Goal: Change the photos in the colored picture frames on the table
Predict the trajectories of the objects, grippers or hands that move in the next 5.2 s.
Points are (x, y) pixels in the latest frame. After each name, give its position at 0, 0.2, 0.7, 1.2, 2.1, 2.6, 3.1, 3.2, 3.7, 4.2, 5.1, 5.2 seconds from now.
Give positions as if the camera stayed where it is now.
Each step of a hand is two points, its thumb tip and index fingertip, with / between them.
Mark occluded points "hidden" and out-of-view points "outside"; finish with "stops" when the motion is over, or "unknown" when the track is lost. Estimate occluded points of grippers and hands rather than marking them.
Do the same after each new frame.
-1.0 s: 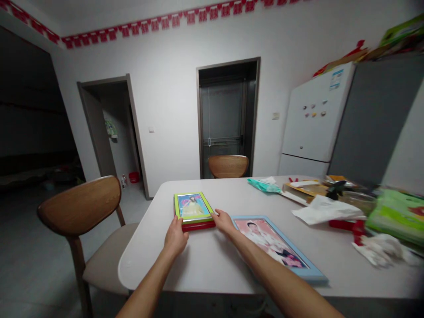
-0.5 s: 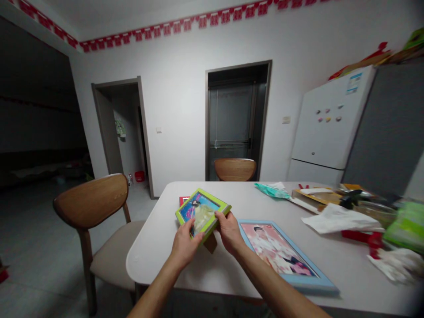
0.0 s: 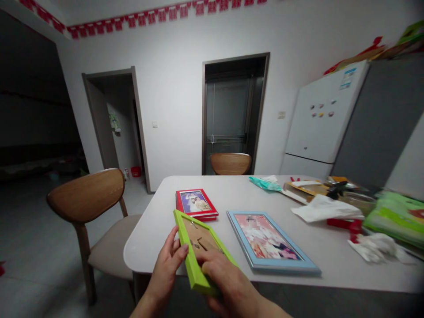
lime green picture frame: (204, 250) (209, 255) (199, 258) (203, 258) (200, 257) (202, 258) (202, 258) (203, 258) (204, 259) (208, 271) (213, 253) (212, 251)
brown backing board with stand: (204, 245) (210, 251) (197, 255) (200, 256) (198, 256) (200, 257) (196, 258) (198, 258) (200, 257) (189, 245) (149, 259) (149, 259)
left hand: (185, 242)/(179, 225) (187, 251)/(179, 232) (181, 263)/(175, 241) (181, 265)/(176, 242) (181, 265)/(178, 242) (182, 264)/(177, 243) (179, 264)/(176, 242) (180, 265)/(176, 243) (182, 264)/(175, 243) (175, 239)/(177, 244) (191, 267)/(187, 244) (217, 277)/(208, 245)
right hand: (212, 293)/(198, 282) (198, 298)/(187, 283) (204, 263)/(197, 255) (216, 241)/(213, 245) (193, 230)/(190, 229) (185, 251)/(185, 250) (210, 285)/(202, 278) (206, 283)/(202, 280) (211, 265)/(202, 253) (199, 245)/(196, 234) (229, 235)/(228, 221) (228, 233)/(228, 218)

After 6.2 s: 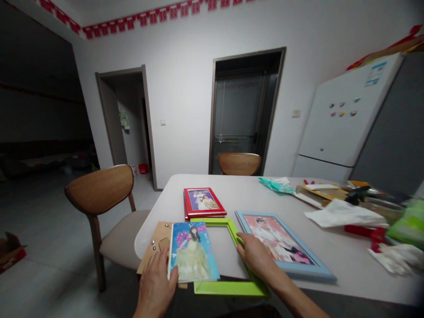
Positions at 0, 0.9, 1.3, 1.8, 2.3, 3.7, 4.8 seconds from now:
photo of woman in yellow dress: (192, 252) (179, 230) (208, 235) (228, 250) (223, 248) (221, 249) (215, 250)
left hand: (172, 265)/(169, 247) (170, 246)/(175, 232) (197, 244)/(199, 237) (212, 299)/(206, 257) (212, 300)/(211, 264) (211, 299)/(212, 264) (174, 291)/(176, 252)
right hand: (240, 244)/(236, 238) (227, 241)/(221, 230) (225, 231)/(218, 226) (236, 235)/(224, 224) (230, 233)/(229, 235) (226, 232)/(229, 233) (213, 251)/(212, 250)

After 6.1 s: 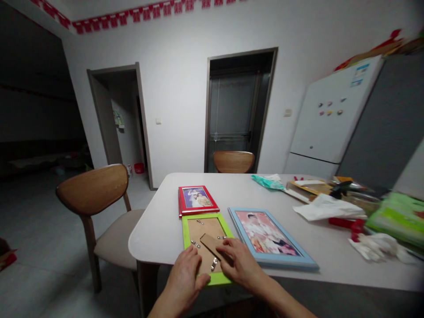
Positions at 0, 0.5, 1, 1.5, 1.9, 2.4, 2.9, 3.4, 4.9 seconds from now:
lime green picture frame: (209, 246) (207, 247) (206, 246) (207, 246) (208, 247) (208, 248) (208, 248) (209, 250) (244, 216)
left hand: (206, 277)/(204, 260) (205, 295)/(203, 272) (203, 293)/(201, 273) (203, 290)/(202, 267) (203, 291)/(201, 264) (202, 292)/(202, 266) (202, 293)/(200, 256) (203, 299)/(200, 262) (238, 230)/(219, 206)
right hand: (225, 260)/(215, 252) (215, 274)/(208, 270) (219, 269)/(211, 257) (224, 239)/(222, 246) (225, 238)/(223, 243) (227, 239)/(224, 243) (194, 245)/(194, 252) (201, 227)/(201, 232) (257, 221)/(253, 210)

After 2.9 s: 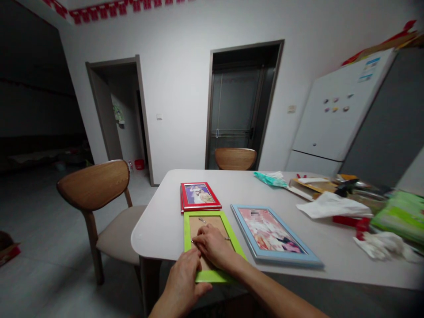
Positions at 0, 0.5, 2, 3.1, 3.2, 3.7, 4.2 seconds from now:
lime green picture frame: (211, 245) (212, 247) (248, 213) (271, 229) stops
photo of woman in yellow dress: hidden hidden (250, 212) (271, 228) stops
red picture frame: (199, 195) (199, 195) (199, 195) (201, 193) (200, 193) (206, 195) (204, 234)
left hand: (206, 289)/(203, 253) (206, 294)/(204, 258) (245, 228)/(224, 203) (195, 216)/(189, 203) (194, 216)/(189, 204) (197, 215)/(193, 205) (192, 229)/(188, 214)
right hand: (197, 241)/(197, 248) (203, 224)/(204, 228) (262, 218)/(257, 206) (215, 204)/(214, 200) (213, 200)/(213, 199) (219, 191)/(216, 194) (201, 271)/(201, 261)

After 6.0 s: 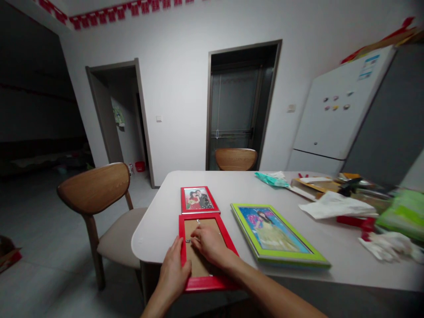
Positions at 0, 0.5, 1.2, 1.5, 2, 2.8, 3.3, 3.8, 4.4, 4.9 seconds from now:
red picture frame: (209, 250) (206, 252) (208, 251) (209, 250) (211, 251) (214, 251) (217, 244) (215, 245) (213, 250) (215, 250)
brown backing board with stand: (207, 249) (203, 249) (202, 248) (207, 249) (209, 249) (161, 243) (157, 247) stops
purple wedding photo: hidden hidden hidden hidden hidden (213, 248) (215, 240) (190, 235) (182, 247) (183, 246)
left hand: (187, 259)/(183, 238) (188, 260)/(184, 238) (189, 259)/(184, 238) (188, 259)/(185, 238) (190, 257)/(183, 237) (150, 239)/(147, 244) (197, 256)/(191, 234) (190, 245)/(188, 223) (167, 262)/(162, 249) (176, 266)/(173, 250)
right hand: (194, 238)/(193, 240) (200, 226)/(201, 228) (215, 265)/(206, 262) (211, 268)/(208, 270) (215, 250)/(207, 238) (229, 240)/(226, 233) (229, 225)/(228, 210) (229, 229)/(224, 213) (229, 238)/(226, 233) (206, 241)/(203, 228)

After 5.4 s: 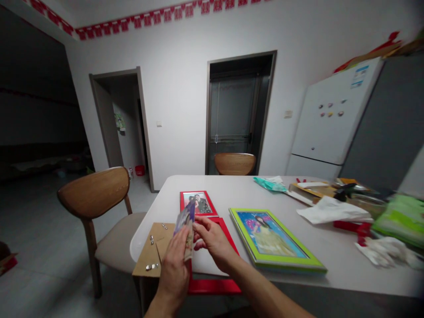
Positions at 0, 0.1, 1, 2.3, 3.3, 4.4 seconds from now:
red picture frame: (213, 255) (213, 255) (213, 255) (213, 255) (215, 252) (204, 249)
brown backing board with stand: (158, 250) (158, 250) (158, 250) (161, 249) (216, 250) (200, 248)
purple wedding photo: (185, 228) (188, 222) (217, 250) (214, 248) hidden hidden
left hand: (185, 253)/(190, 230) (184, 238)/(185, 224) (209, 281)/(206, 256) (149, 276)/(155, 255) (212, 277)/(216, 264) (204, 293)/(200, 276)
right hand: (194, 226)/(189, 220) (196, 226)/(193, 220) (227, 239)/(216, 228) (179, 267)/(179, 252) (236, 270)/(225, 259) (213, 294)/(206, 284)

